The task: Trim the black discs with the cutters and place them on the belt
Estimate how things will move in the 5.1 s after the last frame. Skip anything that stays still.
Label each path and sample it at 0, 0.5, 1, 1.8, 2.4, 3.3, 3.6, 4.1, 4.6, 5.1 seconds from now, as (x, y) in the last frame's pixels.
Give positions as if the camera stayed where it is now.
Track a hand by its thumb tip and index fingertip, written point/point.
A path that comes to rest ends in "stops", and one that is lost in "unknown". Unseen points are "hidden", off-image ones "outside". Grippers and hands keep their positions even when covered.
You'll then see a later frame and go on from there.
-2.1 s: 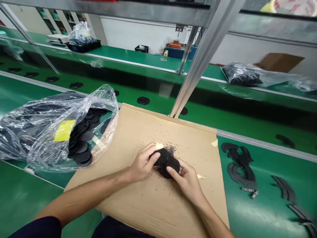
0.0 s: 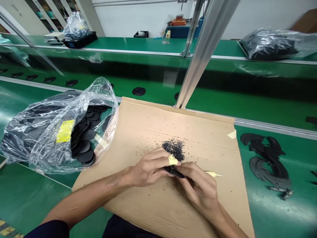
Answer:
yellow-handled cutters: (212, 174) (212, 174) (212, 174) (212, 174) (203, 171) (188, 167) (187, 168) (186, 168) (192, 163) (174, 191)
black plastic disc: (174, 172) (172, 171) (174, 172) (169, 185) (173, 164) (169, 157) (169, 157) (171, 158) (166, 153) (182, 164)
left hand: (172, 173)/(182, 163) (174, 173)/(182, 165) (176, 173)/(183, 167) (175, 182)/(174, 180) (175, 167)/(177, 158) (173, 164)/(173, 156) (172, 164)/(173, 158) (174, 167)/(173, 159) (170, 157)/(172, 149) (167, 162)/(177, 161)
right hand: (180, 173)/(174, 171) (180, 174)/(174, 174) (178, 174)/(175, 176) (179, 181)/(177, 183) (183, 167)/(181, 163) (185, 168)/(183, 158) (184, 169)/(183, 157) (187, 169)/(186, 160) (187, 165)/(188, 155) (189, 183)/(177, 177)

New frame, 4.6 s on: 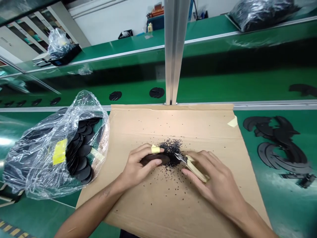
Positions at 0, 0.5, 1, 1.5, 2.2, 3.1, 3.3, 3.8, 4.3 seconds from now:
yellow-handled cutters: (189, 163) (171, 199) (189, 171) (190, 176) (201, 173) (212, 185) stops
black plastic disc: (156, 159) (175, 170) (171, 172) (173, 176) (165, 163) (216, 95) (202, 101) (185, 93) (185, 93)
left hand: (163, 161)/(165, 152) (163, 166)/(173, 163) (163, 167)/(174, 159) (165, 173)/(177, 165) (168, 164)/(169, 161) (210, 93)/(210, 97) (199, 101)/(198, 100) (144, 196)/(148, 201) (103, 123)/(102, 120)
right hand: (183, 166)/(183, 155) (185, 188)/(172, 184) (190, 168)/(184, 159) (194, 168)/(186, 165) (192, 185)/(194, 161) (229, 173)/(231, 157) (314, 206)/(287, 193) unknown

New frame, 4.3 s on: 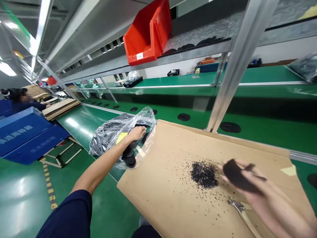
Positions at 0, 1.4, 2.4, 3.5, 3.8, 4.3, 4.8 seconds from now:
black plastic disc: hidden (211, 184) (201, 189) (201, 190) (202, 196) (202, 195) (200, 198)
curved black plastic piece: (239, 176) (211, 203) hidden hidden hidden hidden hidden
left hand: (148, 133)/(147, 130) (198, 183)/(202, 190) (200, 179)/(201, 176) (207, 194)/(210, 183) (205, 200)/(212, 187) (202, 193)/(209, 185) (204, 197)/(209, 189)

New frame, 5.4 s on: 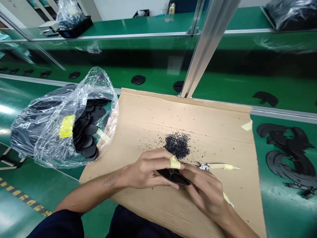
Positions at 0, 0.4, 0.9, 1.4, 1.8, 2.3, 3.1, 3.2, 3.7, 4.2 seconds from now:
yellow-handled cutters: (211, 169) (211, 169) (211, 169) (211, 169) (211, 169) (211, 169) (212, 169) (214, 167) (191, 162) (192, 165)
black plastic disc: (174, 177) (174, 175) (178, 175) (173, 190) (168, 187) (168, 198) (174, 162) (174, 160) (172, 157) (171, 159)
left hand: (180, 188)/(186, 167) (182, 183)/(185, 170) (170, 168)/(186, 169) (180, 181)/(176, 182) (179, 180)/(178, 180) (179, 190)/(175, 189) (175, 163)/(181, 155) (175, 162)/(179, 155) (173, 161)/(178, 152) (174, 163)/(179, 155)
right hand: (187, 175)/(177, 174) (185, 175)/(177, 175) (182, 174)/(180, 174) (182, 188)/(182, 190) (183, 182)/(176, 180) (180, 193)/(177, 194) (215, 179)/(211, 161) (211, 172)/(204, 154) (189, 167)/(189, 151) (194, 165)/(192, 155)

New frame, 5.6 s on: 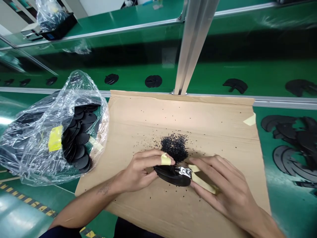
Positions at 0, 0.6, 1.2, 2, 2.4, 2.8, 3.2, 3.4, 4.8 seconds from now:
yellow-handled cutters: (192, 173) (191, 176) (210, 167) (202, 167) (210, 162) stops
black plastic disc: (172, 176) (174, 181) (165, 165) (161, 113) (159, 85) stops
black plastic disc: hidden hidden hidden hidden hidden hidden hidden (91, 104) (175, 180)
curved black plastic piece: (235, 85) (235, 85) (235, 85) (235, 85) (270, 100) (243, 123) (218, 145) (205, 155) hidden
left hand: (164, 168)/(177, 162) (166, 174)/(179, 168) (161, 160)/(165, 162) (228, 89)/(225, 82) (254, 98)/(256, 100) (119, 129)/(119, 131) (98, 110)/(97, 104) (95, 105)/(98, 93) (172, 170)/(183, 159)
right hand: (193, 173)/(190, 157) (196, 176)/(189, 164) (209, 171)/(206, 158) (204, 177)/(210, 167) (266, 164)/(287, 148) unknown

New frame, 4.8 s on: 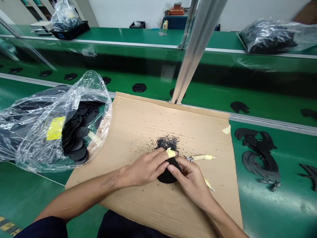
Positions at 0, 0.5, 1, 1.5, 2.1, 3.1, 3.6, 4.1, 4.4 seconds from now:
yellow-handled cutters: (197, 160) (197, 160) (197, 160) (197, 160) (197, 160) (196, 165) (181, 164) stops
black plastic disc: (168, 169) (169, 163) (164, 173) (167, 171) (163, 175) (161, 158) (161, 157) (162, 158) (162, 160)
left hand: (166, 161)/(175, 153) (168, 161)/(170, 152) (168, 181)/(175, 164) (168, 174)/(175, 164) (166, 172)/(170, 170) (165, 159)/(168, 153) (167, 162)/(169, 155) (166, 163)/(168, 156) (167, 165)/(168, 158)
right hand: (168, 163)/(168, 169) (174, 161)/(171, 165) (173, 171)/(169, 176) (172, 170)/(167, 171) (169, 171)/(163, 168) (197, 171)/(197, 155) (181, 167)/(176, 151) (182, 167)/(178, 154) (181, 168)/(178, 157)

